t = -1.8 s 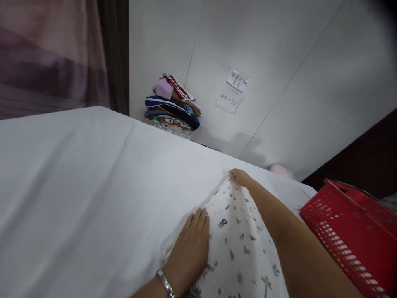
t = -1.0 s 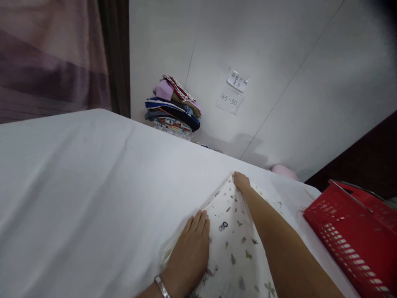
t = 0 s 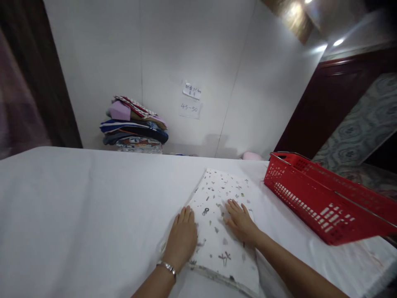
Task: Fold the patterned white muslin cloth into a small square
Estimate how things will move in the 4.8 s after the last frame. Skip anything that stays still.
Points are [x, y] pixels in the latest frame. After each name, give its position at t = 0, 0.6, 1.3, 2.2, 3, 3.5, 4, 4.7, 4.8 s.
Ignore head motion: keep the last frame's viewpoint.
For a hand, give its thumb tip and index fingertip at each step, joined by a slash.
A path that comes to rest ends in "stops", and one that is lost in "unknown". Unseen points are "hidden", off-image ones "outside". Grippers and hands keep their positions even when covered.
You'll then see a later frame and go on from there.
patterned white muslin cloth: [218, 217] [223, 218] [228, 225] [230, 237] [228, 242] [224, 238] stops
left hand: [193, 223]/[194, 211] [193, 222]/[193, 210] [182, 226]/[173, 230] [184, 257]/[176, 241] [169, 267]/[165, 273] [169, 275]/[164, 279] stops
right hand: [224, 218]/[223, 204] [240, 252]/[231, 234] outside/[245, 275] outside outside [177, 277]/[181, 284] [175, 273]/[178, 281] [173, 281]/[174, 284] [174, 280]/[173, 281]

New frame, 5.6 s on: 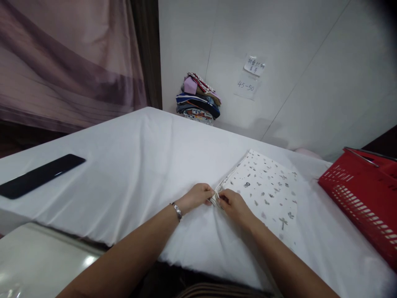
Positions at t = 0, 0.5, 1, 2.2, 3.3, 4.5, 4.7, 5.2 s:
right hand: [220, 199]/[218, 200] [221, 198]/[218, 198] [220, 198]/[218, 198] [226, 207]/[217, 200] [231, 180]/[228, 182] [229, 181]/[225, 180] [231, 179]/[228, 179] [229, 177]/[226, 174]

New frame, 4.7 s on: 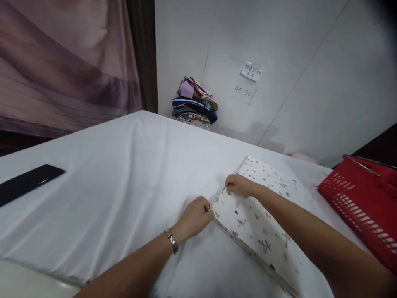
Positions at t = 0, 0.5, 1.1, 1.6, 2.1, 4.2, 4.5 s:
patterned white muslin cloth: [259, 209] [262, 205] [259, 205] [259, 206] [263, 210] [277, 201] [265, 205]
left hand: [209, 212]/[206, 214] [209, 211]/[206, 213] [207, 211]/[206, 213] [209, 211]/[207, 212] [211, 209]/[212, 206] [257, 162]/[255, 165] [250, 167]/[247, 170]
right hand: [230, 190]/[226, 190] [228, 188]/[224, 184] [229, 183]/[229, 173] [227, 186]/[229, 175] [289, 261]/[278, 236] [324, 194]/[316, 188] [300, 197]/[301, 191]

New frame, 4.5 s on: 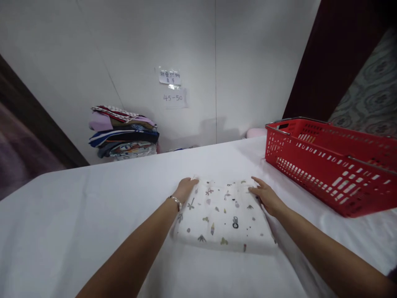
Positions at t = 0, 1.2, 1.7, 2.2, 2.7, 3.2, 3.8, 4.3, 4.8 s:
patterned white muslin cloth: [225, 215] [225, 219] [223, 216] [226, 214] [186, 221] [192, 222] [196, 221] stops
left hand: [198, 182]/[197, 185] [219, 200]/[213, 185] [208, 197]/[203, 185] unknown
right hand: [248, 189]/[250, 178] [227, 205]/[229, 188] [231, 202]/[234, 188] [252, 211]/[258, 196] [215, 211]/[217, 191] [225, 217]/[228, 198] [220, 184]/[221, 181] [218, 184]/[217, 179] [214, 184]/[219, 174]

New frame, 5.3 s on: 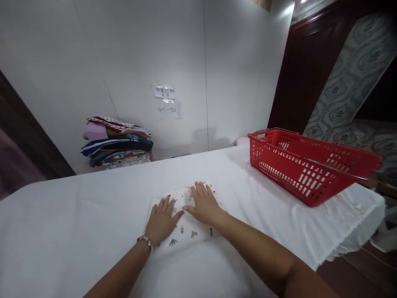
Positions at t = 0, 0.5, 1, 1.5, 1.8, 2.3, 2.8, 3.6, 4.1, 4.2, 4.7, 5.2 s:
patterned white muslin cloth: [187, 217] [190, 218] [187, 220] [191, 218] [193, 218] [192, 220] [189, 219] [177, 217] [176, 222] stops
left hand: [180, 212]/[174, 200] [178, 207]/[172, 196] [175, 206]/[167, 197] [169, 200]/[165, 191] [173, 195]/[172, 195] [174, 197]/[174, 194] [168, 201]/[176, 193] [157, 246]/[166, 241] [149, 265]/[156, 250] [140, 267]/[142, 253] [133, 252]/[134, 256] [134, 254]/[131, 264]
right hand: [186, 206]/[193, 186] [196, 200]/[203, 187] [191, 198]/[197, 185] [199, 187]/[200, 181] [204, 188]/[203, 183] [205, 192]/[202, 185] [204, 185]/[197, 184] [210, 223]/[204, 227] [218, 236]/[204, 232] [216, 238]/[204, 234] [154, 256]/[149, 254] [143, 262]/[143, 260]

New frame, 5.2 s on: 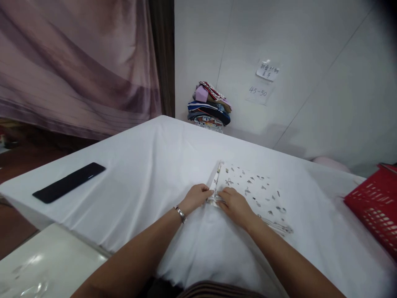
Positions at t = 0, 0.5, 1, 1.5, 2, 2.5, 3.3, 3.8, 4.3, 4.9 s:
left hand: [214, 192]/[210, 196] [214, 191]/[210, 194] [215, 190]/[210, 196] [216, 191]/[212, 193] [216, 198]/[213, 192] [211, 196]/[212, 190] [212, 193]/[213, 187] [212, 194]/[212, 184] [212, 192]/[210, 194] [219, 208]/[209, 201]
right hand: [220, 201]/[218, 200] [226, 189]/[224, 194] [222, 191]/[220, 196] [219, 194]/[216, 196] [218, 196]/[215, 195] [220, 194]/[217, 196] [221, 192]/[217, 197] [214, 202]/[212, 194] [223, 192]/[220, 193] [223, 192]/[220, 194]

